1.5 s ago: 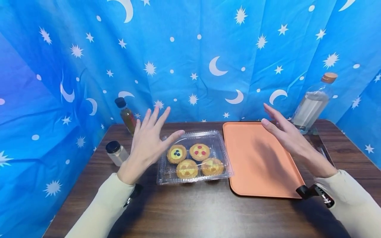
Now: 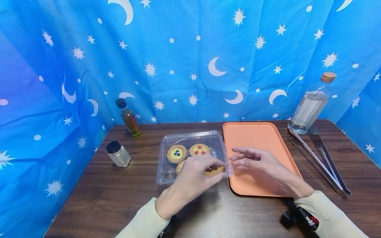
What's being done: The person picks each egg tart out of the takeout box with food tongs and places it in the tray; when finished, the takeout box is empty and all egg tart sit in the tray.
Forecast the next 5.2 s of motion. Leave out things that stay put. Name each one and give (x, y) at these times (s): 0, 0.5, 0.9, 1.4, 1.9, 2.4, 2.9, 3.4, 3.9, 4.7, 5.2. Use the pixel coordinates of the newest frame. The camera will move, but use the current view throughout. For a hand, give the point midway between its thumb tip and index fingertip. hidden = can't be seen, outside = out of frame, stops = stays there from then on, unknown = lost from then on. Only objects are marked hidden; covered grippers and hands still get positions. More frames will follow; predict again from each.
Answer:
left hand: (228, 170) (225, 173) (227, 176) (227, 177) (224, 178) (221, 177) (222, 175) (222, 173) (221, 169) (178, 160) (170, 161)
right hand: (239, 154) (234, 169) (234, 173) (232, 176) (229, 176) (228, 175) (228, 176) (229, 170) stops

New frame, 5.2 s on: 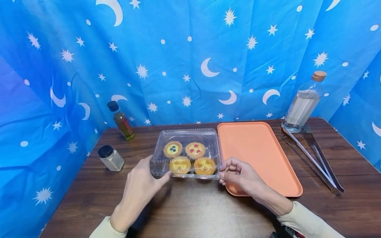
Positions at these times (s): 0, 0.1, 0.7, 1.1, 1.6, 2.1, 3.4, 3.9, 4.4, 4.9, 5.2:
left hand: (164, 164) (164, 164) (159, 166) (157, 166) (155, 166) (156, 165) (153, 116) (157, 109) (161, 109) (164, 120) (165, 126)
right hand: (222, 173) (223, 173) (223, 173) (223, 174) (222, 173) (222, 171) (229, 169) (228, 174) (229, 178) (232, 181) (233, 183)

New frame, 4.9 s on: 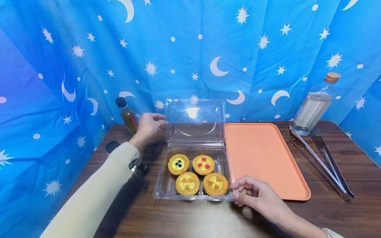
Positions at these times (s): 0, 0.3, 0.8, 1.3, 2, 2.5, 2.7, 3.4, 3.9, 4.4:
left hand: (168, 120) (169, 126) (170, 131) (170, 131) (168, 133) (166, 143) (167, 147) (167, 152) stops
right hand: (235, 191) (236, 193) (235, 193) (233, 190) (233, 189) (233, 188) (233, 189) (233, 189) (238, 179) (280, 141)

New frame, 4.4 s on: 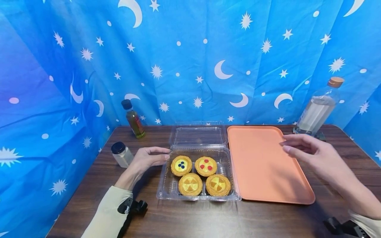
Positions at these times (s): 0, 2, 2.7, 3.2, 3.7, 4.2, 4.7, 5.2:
metal food tongs: hidden hidden (358, 144) (336, 143) (315, 142) (283, 140) (249, 144) (226, 149)

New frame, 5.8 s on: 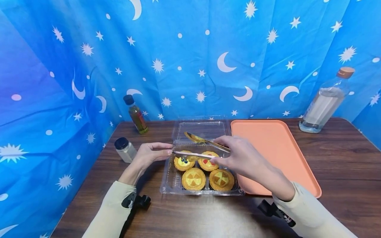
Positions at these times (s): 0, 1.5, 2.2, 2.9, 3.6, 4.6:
metal food tongs: (212, 151) (208, 159) (209, 159) (210, 157) (217, 149) (247, 127)
egg tart with blueberries: (185, 161) (184, 160) (185, 159) (186, 157) (193, 146) (225, 121)
right hand: (215, 151) (209, 161) (209, 161) (212, 158) (222, 151) (254, 129)

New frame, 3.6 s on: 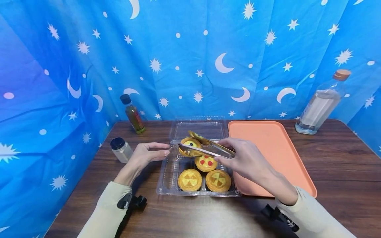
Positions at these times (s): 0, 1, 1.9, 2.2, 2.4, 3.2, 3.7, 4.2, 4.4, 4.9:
metal food tongs: (214, 149) (244, 128) (256, 124) (257, 125) (258, 126) (258, 129) (258, 129) (258, 127) (255, 126) (245, 132)
egg tart with blueberries: (190, 146) (222, 122) (237, 118) (239, 119) (240, 120) (241, 125) stops
right hand: (219, 152) (251, 131) (262, 127) (263, 128) (263, 128) (263, 132) (264, 132) (265, 130) (263, 129) (250, 134)

